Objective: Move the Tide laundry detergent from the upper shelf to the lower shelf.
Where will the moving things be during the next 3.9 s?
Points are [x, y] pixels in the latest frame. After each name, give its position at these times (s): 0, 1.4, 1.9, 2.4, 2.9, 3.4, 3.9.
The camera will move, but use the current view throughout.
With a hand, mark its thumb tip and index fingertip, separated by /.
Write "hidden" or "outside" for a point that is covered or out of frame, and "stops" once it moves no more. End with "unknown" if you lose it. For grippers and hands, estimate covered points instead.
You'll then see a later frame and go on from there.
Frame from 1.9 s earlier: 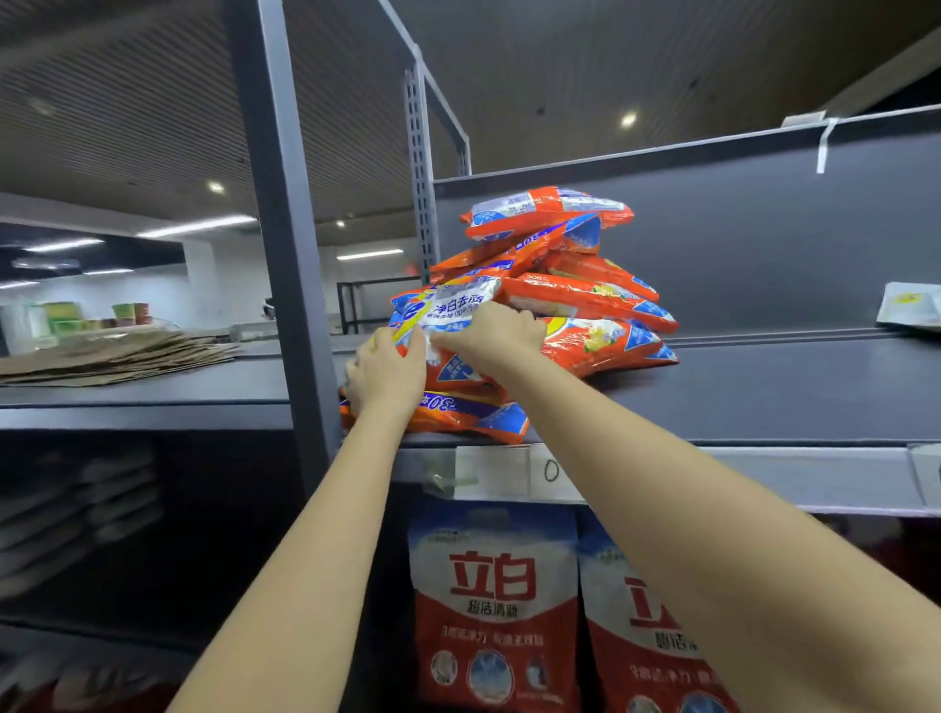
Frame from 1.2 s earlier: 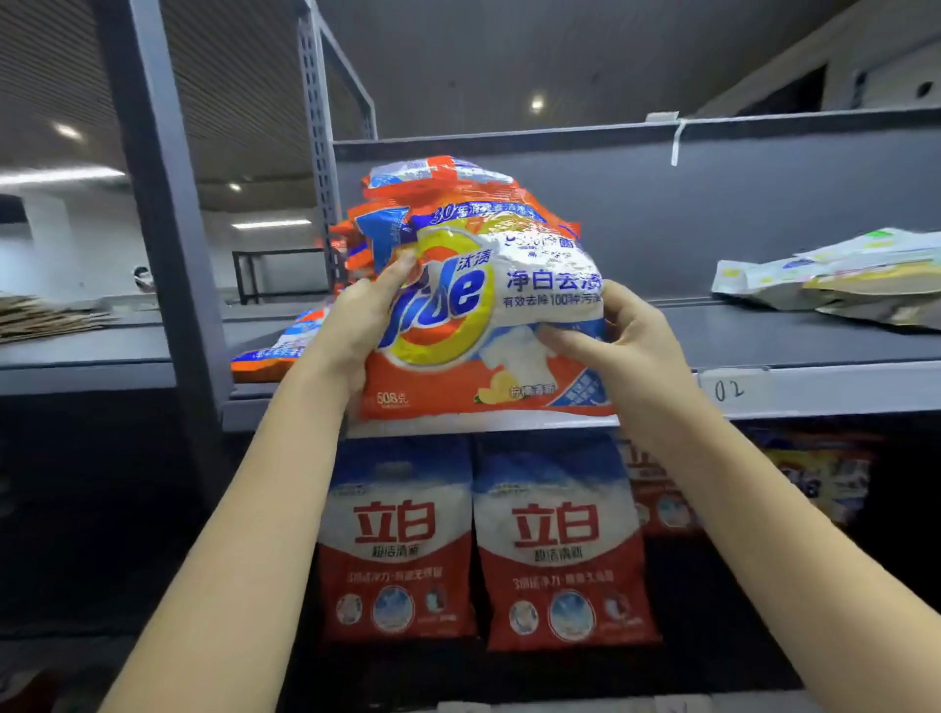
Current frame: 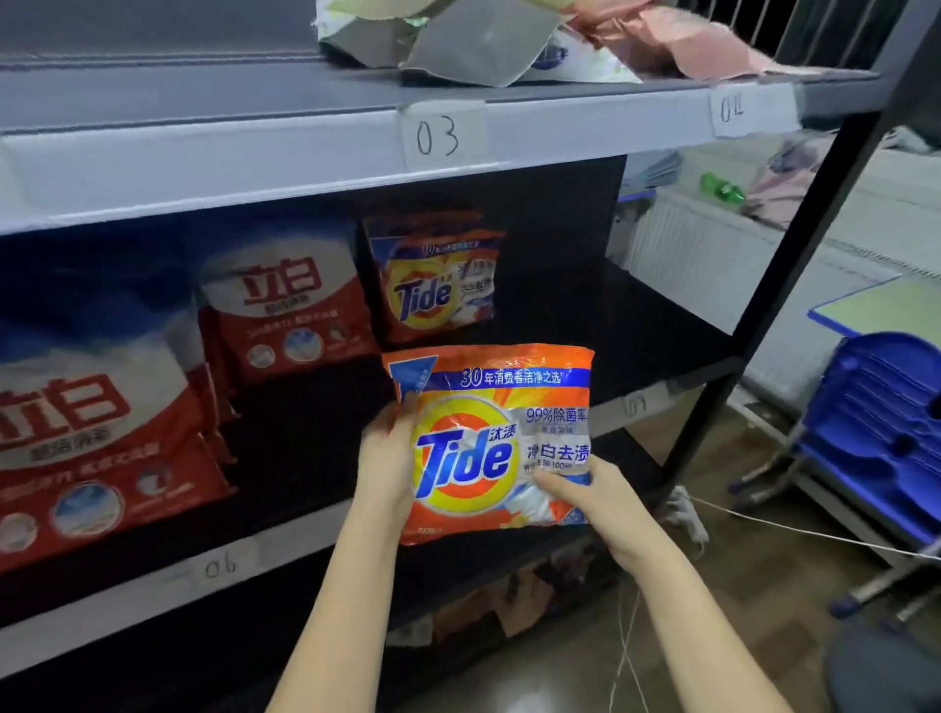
orange Tide detergent bag: [490, 441] [441, 297] stops
left hand: [415, 388]/[430, 400] [431, 399]/[424, 384] [228, 359]/[216, 344] outside unknown
right hand: [533, 473]/[531, 456] [479, 397]/[470, 373] [296, 346]/[264, 299] outside outside outside outside

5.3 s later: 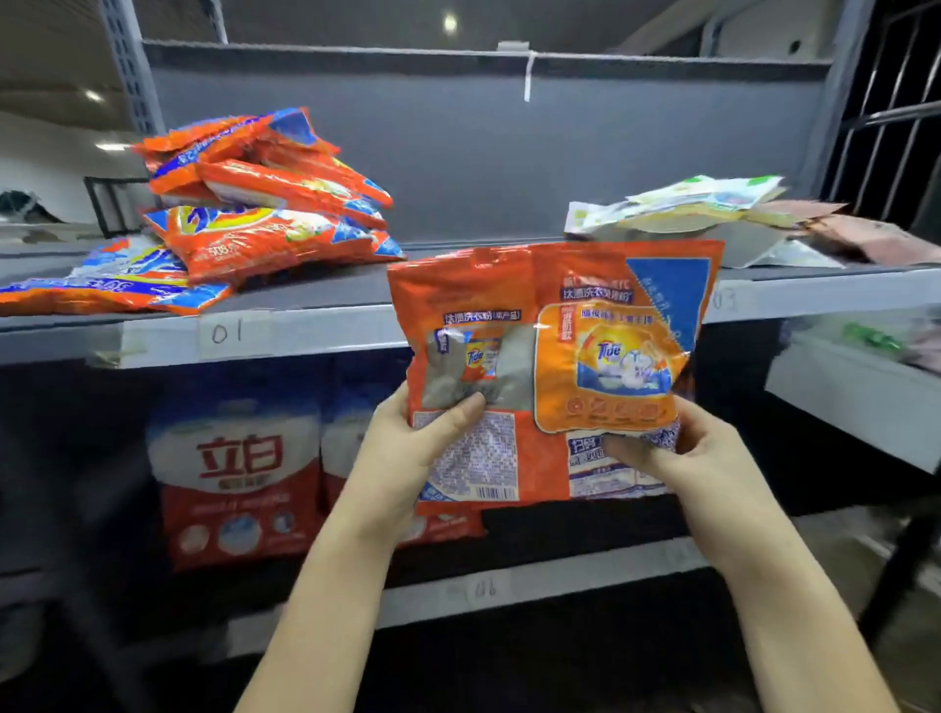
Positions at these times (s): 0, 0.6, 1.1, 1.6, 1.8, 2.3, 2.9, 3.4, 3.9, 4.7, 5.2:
orange Tide detergent bag: [547, 375] [638, 542] [638, 572] [693, 582] [707, 590] [707, 532] [655, 424] stops
left hand: [490, 405]/[485, 378] [629, 553]/[619, 533] [646, 582]/[637, 569] [622, 555]/[606, 564] [658, 570]/[664, 574] [693, 511]/[675, 509] [639, 414]/[636, 407] [634, 416]/[625, 408] [627, 483]/[608, 473] [551, 438]/[535, 432] [362, 212]/[331, 217]
right hand: [604, 448]/[596, 402] [628, 675]/[676, 575] [631, 657]/[673, 582] [780, 651]/[755, 613] [807, 651]/[774, 615] [778, 580]/[761, 572] [701, 459]/[697, 444] [688, 454]/[686, 442] [704, 476]/[702, 454] [599, 456]/[584, 414] [433, 210]/[421, 188]

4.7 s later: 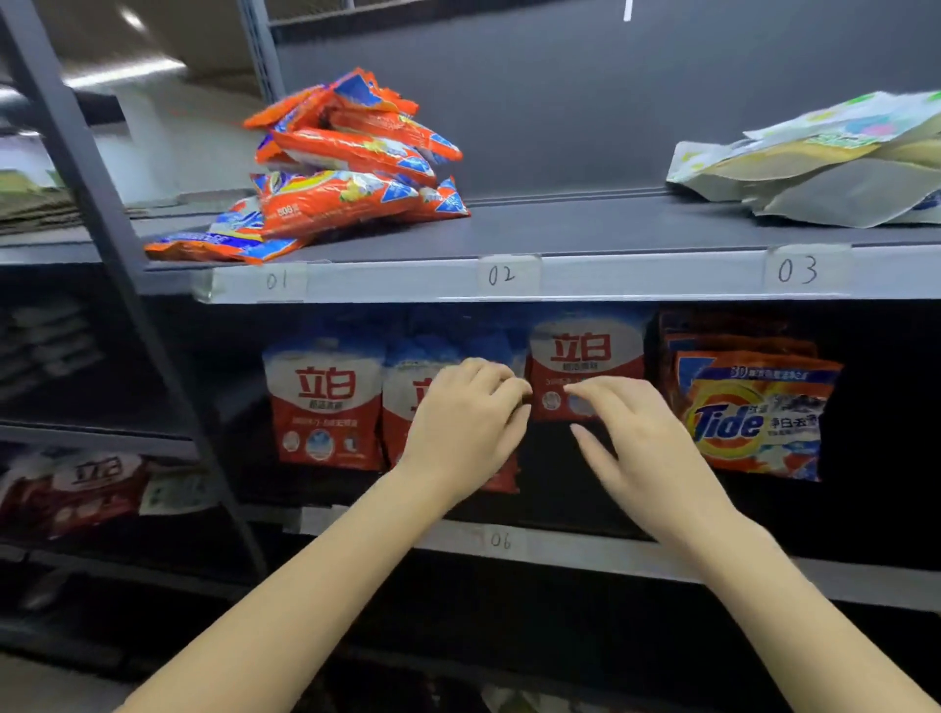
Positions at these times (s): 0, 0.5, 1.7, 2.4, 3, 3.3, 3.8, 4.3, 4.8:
orange Tide detergent bag: [287, 106] [287, 106] [296, 100] [281, 71] [291, 57] [235, 42] [174, 186] [252, 413] [256, 486]
left hand: [524, 404]/[520, 397] [363, 172]/[351, 178] [307, 101]/[310, 132] [274, 50]/[252, 36] [272, 44]/[267, 40] [220, 39]/[245, 40] [201, 176]/[204, 168] [249, 375]/[281, 371] [217, 494]/[300, 476]
right hand: [575, 432]/[568, 386] [444, 165]/[440, 143] [362, 108]/[378, 109] [326, 39]/[342, 48] [337, 54]/[342, 29] [303, 51]/[291, 8] [217, 172]/[252, 143] [302, 347]/[311, 342] [327, 448]/[362, 444]

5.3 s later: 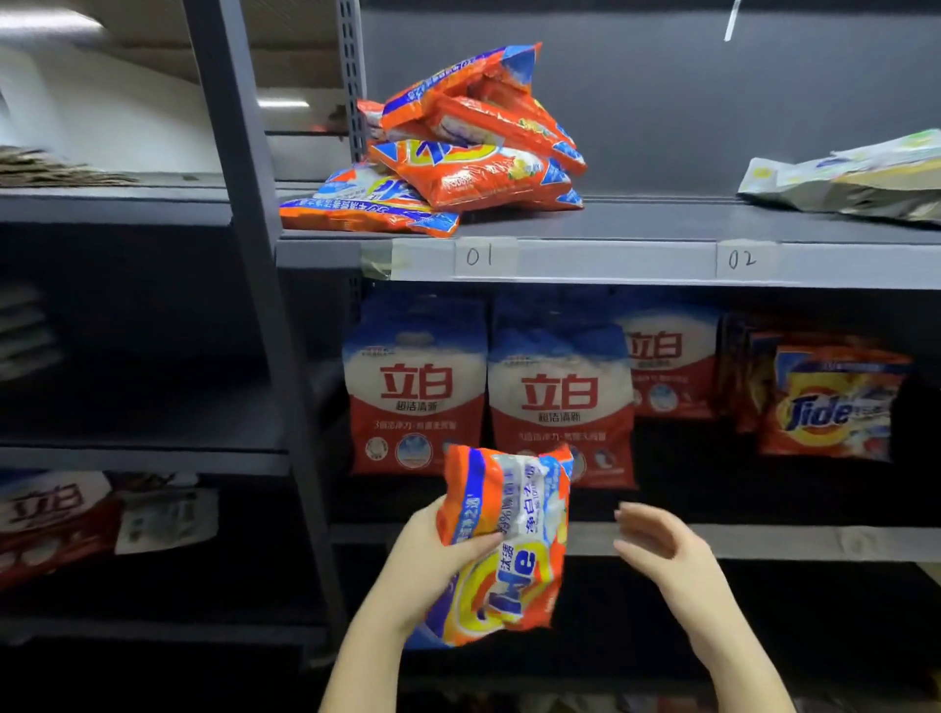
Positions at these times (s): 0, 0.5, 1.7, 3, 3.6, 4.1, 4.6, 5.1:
orange Tide detergent bag: [497, 544] [471, 577] [530, 513] [857, 464] [842, 430] [847, 422] stops
left hand: [511, 538]/[501, 505] [508, 520]/[505, 482] [476, 475]/[489, 474] [818, 424]/[812, 417] [828, 392]/[800, 378] [853, 433]/[799, 411] [809, 484]/[771, 456] [755, 503]/[735, 489]
right hand: [611, 549]/[614, 510] [515, 546]/[504, 517] [581, 592]/[579, 541] [909, 528]/[905, 498] [886, 469]/[883, 457] [886, 464]/[879, 449] [904, 483]/[906, 465] [792, 513]/[775, 482]

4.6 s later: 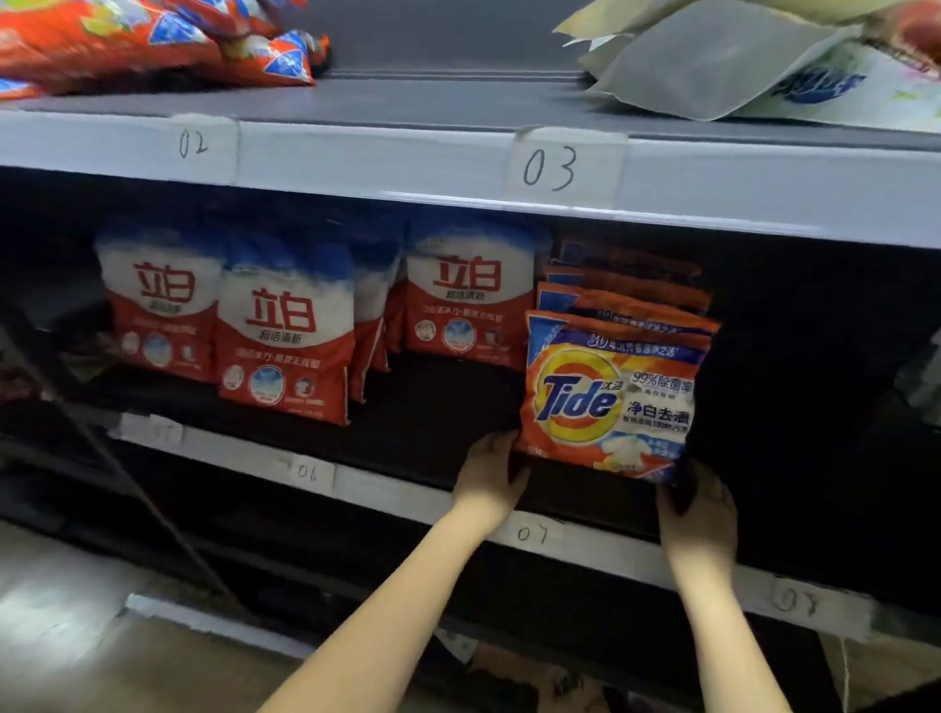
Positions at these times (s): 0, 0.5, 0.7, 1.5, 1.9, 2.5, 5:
left hand: [527, 458]/[514, 420] [354, 460]/[369, 443] [207, 391]/[231, 371] outside outside outside outside
right hand: [661, 483]/[691, 463] [398, 480]/[413, 445] [223, 421]/[235, 373] [59, 6]/outside outside outside outside

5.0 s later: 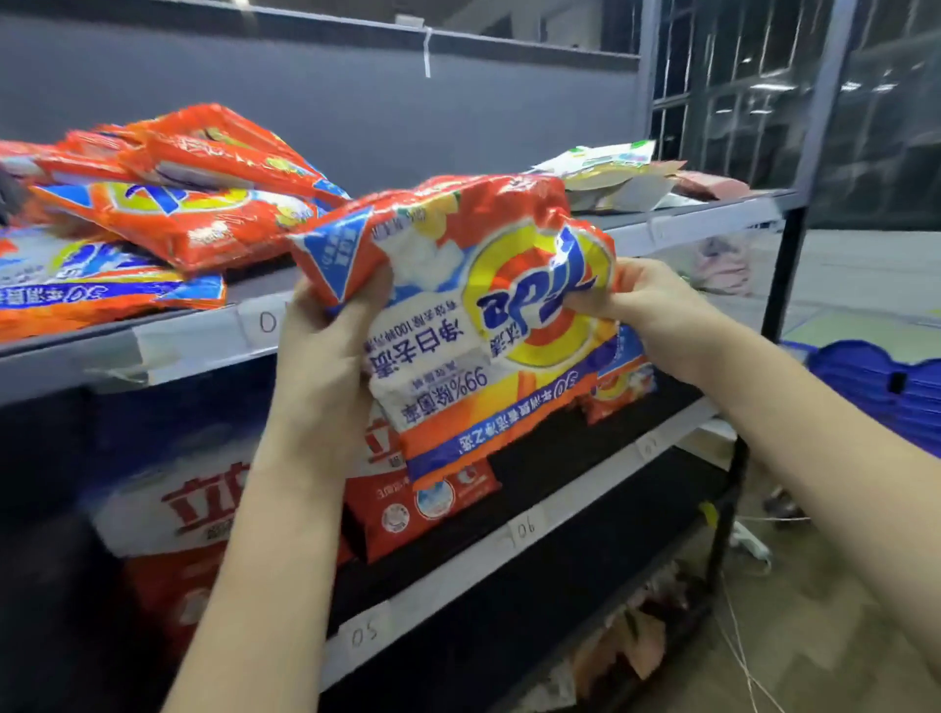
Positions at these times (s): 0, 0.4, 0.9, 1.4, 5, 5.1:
orange Tide detergent bag: [470, 316] [652, 466] [780, 461] [810, 447] [620, 306] [622, 309]
left hand: [391, 267]/[397, 249] [581, 460]/[562, 436] [751, 442]/[731, 416] [782, 409]/[767, 405] [608, 319]/[596, 322] [611, 323]/[596, 327]
right hand: [567, 302]/[550, 287] [698, 433]/[683, 423] [767, 424]/[777, 420] [846, 406]/[839, 390] [619, 325]/[614, 326] [620, 328]/[615, 329]

